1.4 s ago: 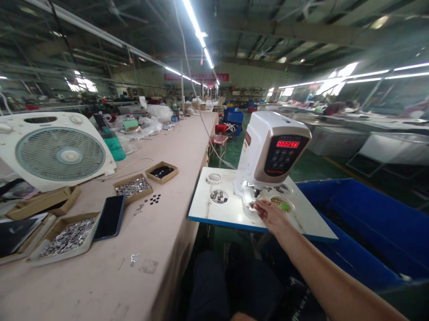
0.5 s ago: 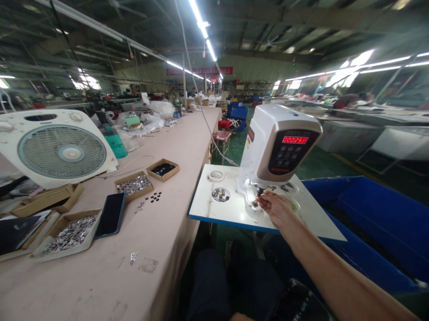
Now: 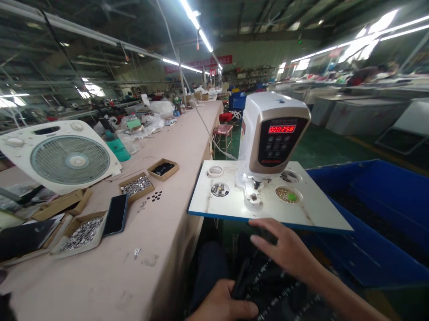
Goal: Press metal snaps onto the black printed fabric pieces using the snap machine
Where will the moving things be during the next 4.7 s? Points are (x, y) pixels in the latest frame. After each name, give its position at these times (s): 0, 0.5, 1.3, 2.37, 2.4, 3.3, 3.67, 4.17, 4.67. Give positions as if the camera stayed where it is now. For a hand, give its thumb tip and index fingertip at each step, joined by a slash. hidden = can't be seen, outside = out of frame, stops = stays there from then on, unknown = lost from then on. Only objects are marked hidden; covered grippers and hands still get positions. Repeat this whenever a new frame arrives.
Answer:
black printed fabric piece: (275, 290) (278, 311) (264, 241) (262, 228) (262, 228) (258, 228) stops
left hand: (261, 306)/(259, 303) (264, 278)/(255, 274) (261, 212)/(257, 213) (254, 196)/(251, 197) (254, 196)/(251, 197) (251, 192)/(246, 195) stops
right hand: (253, 238)/(249, 223) (259, 272)/(257, 264) (261, 208)/(260, 214) (257, 193)/(259, 200) (257, 193)/(259, 200) (257, 191)/(255, 195) (259, 190)/(258, 193) stops

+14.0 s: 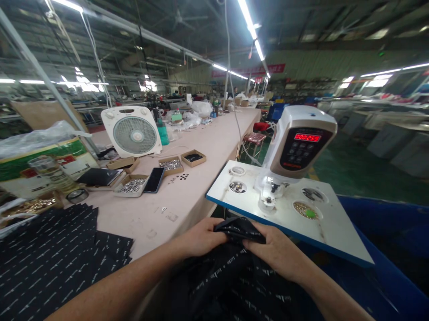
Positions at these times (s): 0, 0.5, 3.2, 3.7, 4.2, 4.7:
black printed fabric piece: (235, 275) (230, 273) (238, 249) outside outside outside
left hand: (226, 239)/(232, 241) (232, 233)/(232, 238) (230, 280)/(235, 269) (233, 307)/(236, 311) (236, 316)/(240, 320) (226, 315)/(234, 320)
right hand: (247, 241)/(237, 238) (248, 247)/(235, 242) (216, 210)/(219, 210) (249, 301)/(247, 288) outside/(240, 295) outside/(233, 301)

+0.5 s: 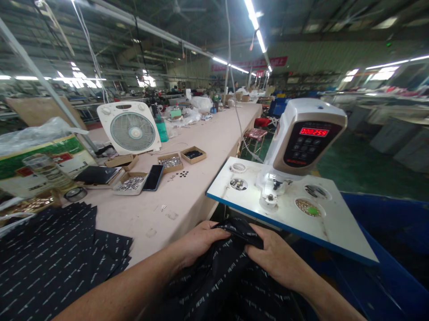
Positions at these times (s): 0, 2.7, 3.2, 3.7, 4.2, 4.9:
black printed fabric piece: (231, 275) (239, 248) outside outside outside outside
left hand: (233, 233)/(233, 238) (231, 279)/(235, 268) (234, 309)/(238, 312) (237, 319)/outside (227, 316)/(235, 320) outside
right hand: (250, 247)/(236, 242) (216, 208)/(220, 208) (250, 302)/(248, 288) outside/(241, 296) outside/(234, 301) outside/(231, 297)

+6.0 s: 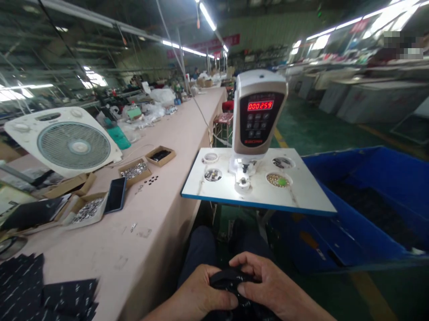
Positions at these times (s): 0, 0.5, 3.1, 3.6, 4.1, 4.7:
black printed fabric piece: (231, 292) (237, 240) hidden hidden (232, 232) (242, 217)
left hand: (239, 305)/(230, 301) (246, 232)/(242, 230) unknown
right hand: (239, 289)/(230, 269) (246, 219)/(241, 217) (245, 174)/(247, 174) (245, 173)/(247, 172) (233, 241)/(227, 221) (246, 195)/(247, 200)

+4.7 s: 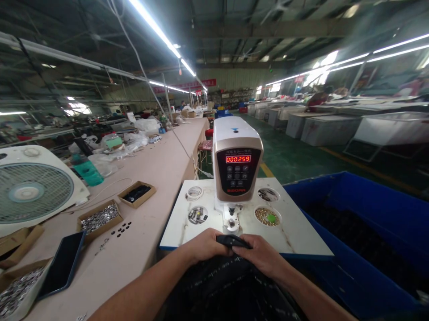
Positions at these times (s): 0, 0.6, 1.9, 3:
black printed fabric piece: (231, 284) (233, 253) stops
left hand: (230, 256)/(227, 255) (230, 224)/(227, 224) (231, 223)/(227, 224) (225, 225)/(221, 224)
right hand: (233, 249)/(235, 254) (233, 220)/(235, 225) (233, 216)/(231, 218) (235, 217)/(232, 217)

